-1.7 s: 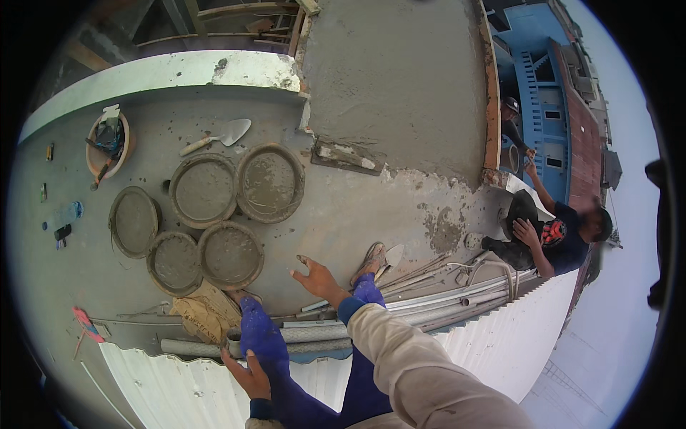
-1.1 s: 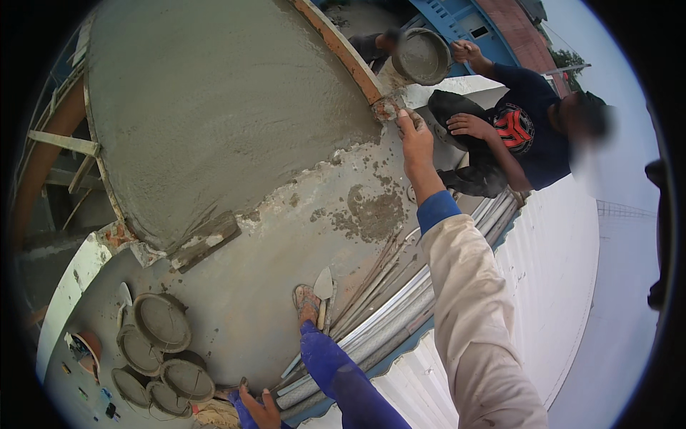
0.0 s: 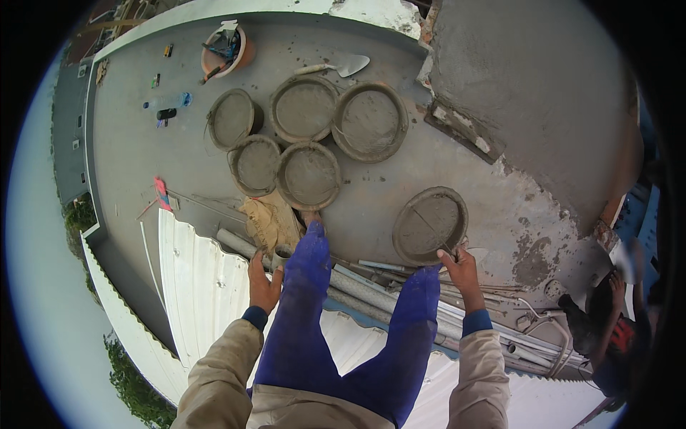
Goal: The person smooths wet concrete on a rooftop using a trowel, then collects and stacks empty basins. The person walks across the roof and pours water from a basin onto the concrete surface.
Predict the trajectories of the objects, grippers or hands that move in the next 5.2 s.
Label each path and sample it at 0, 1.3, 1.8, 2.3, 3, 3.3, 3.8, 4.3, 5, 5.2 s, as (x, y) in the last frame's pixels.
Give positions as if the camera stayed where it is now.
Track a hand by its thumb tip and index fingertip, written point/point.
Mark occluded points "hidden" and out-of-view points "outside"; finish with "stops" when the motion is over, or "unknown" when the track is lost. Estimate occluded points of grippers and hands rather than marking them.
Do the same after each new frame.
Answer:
bucket of wet concrete: (430, 225) (367, 199) stops
bucket of wet concrete: hidden (644, 248) (638, 263) (573, 273) (439, 162) (433, 157) stops
bucket of wet concrete: hidden hidden hidden hidden hidden hidden (630, 227) (630, 227) (570, 270) (513, 258)
left hand: (279, 269)/(259, 252) (383, 268)/(378, 240) (371, 238)/(363, 207) (336, 278)/(324, 253) (320, 286)/(308, 268) (314, 285)/(302, 267) (317, 273)/(306, 253) (428, 265)/(425, 238) (364, 275)/(355, 252) (330, 270)/(317, 248)
right hand: (442, 251)/(453, 263) (564, 270)/(562, 271) (652, 286)/(645, 274) (594, 296)/(584, 301) (466, 177)/(459, 190) (447, 172)/(444, 176) (527, 234)/(525, 238) (608, 270)/(601, 265) (596, 294)/(585, 299) (539, 275)/(529, 289)

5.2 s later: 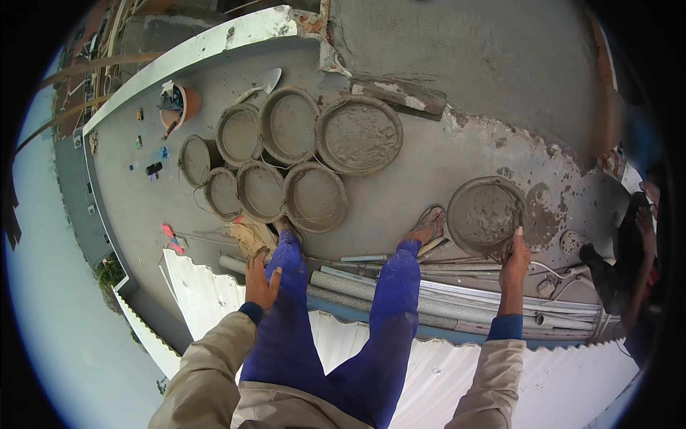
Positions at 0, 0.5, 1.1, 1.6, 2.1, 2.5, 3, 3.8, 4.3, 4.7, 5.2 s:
bucket of wet concrete: (487, 217) (382, 212) stops
bucket of wet concrete: hidden hidden (633, 144) (633, 144) (622, 173) (521, 193) (435, 166) stops
bucket of wet concrete: hidden hidden hidden hidden hidden hidden hidden (648, 158) (648, 158) hidden (574, 196)
left hand: (278, 271)/(264, 253) (256, 290)/(246, 273) (271, 282)/(262, 262) (328, 256)/(317, 231) (327, 265)/(312, 244) (304, 283)/(291, 264) (289, 281)/(276, 264) (318, 277)/(307, 254) (383, 278)/(375, 252) (361, 272)/(350, 249) (327, 288)/(314, 268)
right hand: (521, 230)/(513, 250) (376, 232)/(383, 247) (438, 233)/(451, 234) (609, 206)/(602, 204) unknown

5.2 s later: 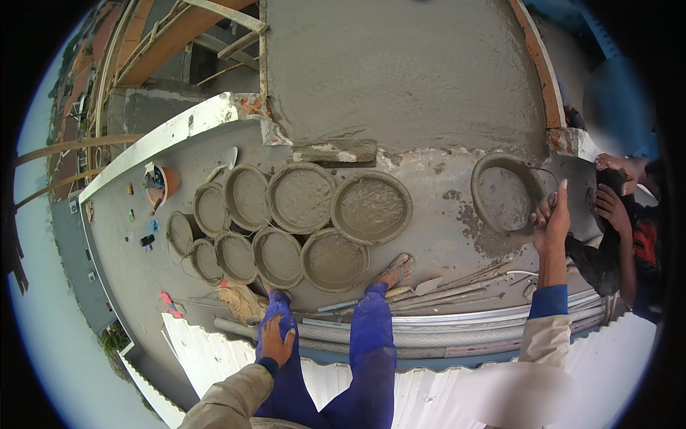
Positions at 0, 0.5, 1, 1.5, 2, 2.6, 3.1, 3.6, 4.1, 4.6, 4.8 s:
bucket of wet concrete: (508, 195) (442, 192) stops
bucket of wet concrete: hidden hidden hidden (629, 131) (629, 131) (570, 210) (442, 290) (412, 264) stops
left hand: (293, 333)/(280, 317) (288, 336)/(276, 323) (289, 330)/(278, 315) (312, 312)/(299, 295) (315, 313)/(300, 295) (310, 326)/(295, 308) (270, 320)/(258, 302) (203, 319)/(192, 304) (333, 344)/(325, 323) (332, 347)/(326, 328) (305, 340)/(299, 321)
right hand: (563, 182)/(554, 204) (466, 189)/(466, 201) (490, 250)/(495, 253) (519, 229)/(518, 233) (604, 164)/(594, 161) (615, 230)/(603, 245) (468, 297)/(455, 311) (411, 284)/(408, 288) (442, 290)/(446, 293) (423, 290)/(425, 290) (346, 314)/(352, 306)

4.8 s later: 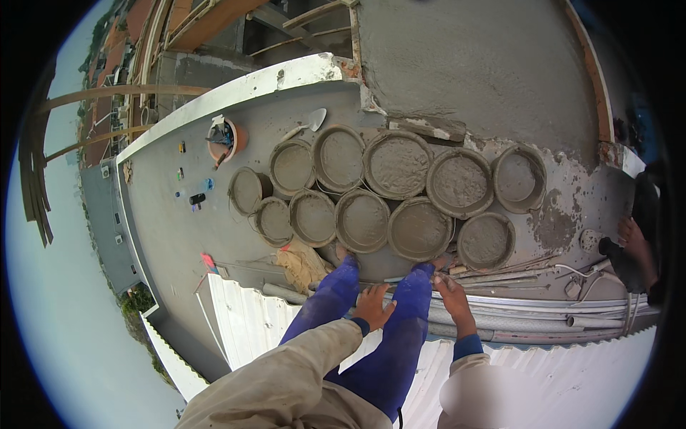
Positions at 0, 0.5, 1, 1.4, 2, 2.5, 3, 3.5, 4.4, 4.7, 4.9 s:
bucket of wet concrete: hidden hidden (640, 127) (640, 127) (620, 189) (530, 242) (315, 230) (258, 195) (252, 190) stops
left hand: (393, 303)/(387, 284) (292, 269)/(284, 254) (358, 280)/(346, 262) (430, 264)/(418, 245) (320, 291)/(310, 276) (303, 314)/(290, 303) (299, 309)/(287, 303) (295, 331)/(291, 328) (307, 294)/(298, 289) (347, 280)/(337, 267) (370, 271)/(357, 254)
right hand: (438, 278)/(438, 273) (452, 330)/(454, 330) (564, 224)/(559, 224) (638, 194)/(630, 191) unknown

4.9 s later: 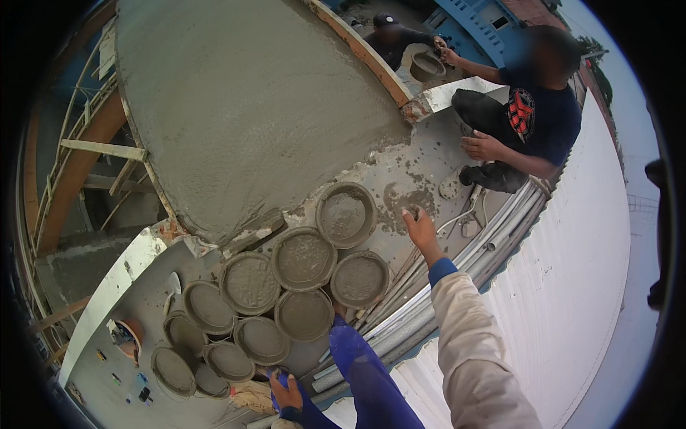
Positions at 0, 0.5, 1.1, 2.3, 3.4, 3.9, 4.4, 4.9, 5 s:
bucket of wet concrete: (427, 66) (427, 66) (421, 199) (244, 342) (222, 359) stops
left hand: (291, 376)/(274, 371) (277, 381)/(260, 374) (289, 399)/(271, 396) outside/(273, 428) (223, 390)/(228, 380) (229, 376)/(225, 374) (304, 373)/(289, 370) (278, 397)/(272, 392) (261, 405)/(255, 398)
right hand: (405, 211)/(413, 206) (449, 93)/(448, 94) (445, 197)/(442, 214) (220, 382)/(236, 379) (219, 391)/(226, 376) (378, 222)/(386, 213) (434, 150)/(433, 162) (413, 383)/(415, 385) (399, 385)/(401, 385)

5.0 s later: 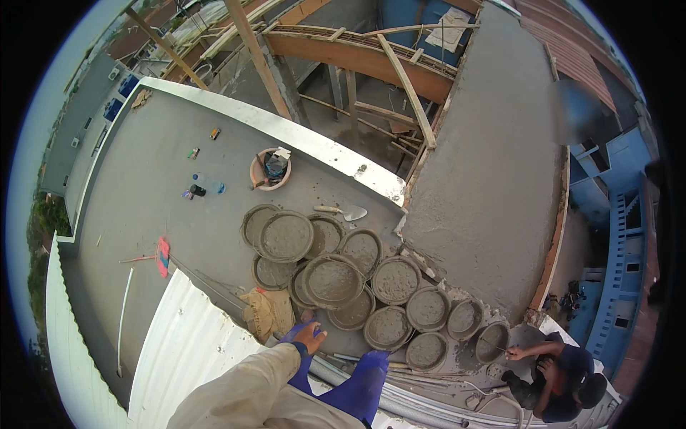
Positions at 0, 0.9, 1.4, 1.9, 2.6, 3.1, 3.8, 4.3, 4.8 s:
left hand: (325, 333)/(317, 324) (226, 359)/(226, 362) (223, 364)/(219, 361) (215, 352)/(213, 352) (132, 270)/(138, 274) (97, 241)/(103, 243) (118, 252)/(122, 257) (98, 150)/(101, 152) (106, 115)/(111, 118)
right hand: (384, 417)/(380, 419) (408, 364)/(406, 365) (413, 350)/(409, 351) (391, 370)/(390, 370) (239, 194)/(251, 198) (192, 170)/(201, 172) (145, 144)/(149, 149) (138, 148)/(142, 153) (146, 95)/(149, 98)

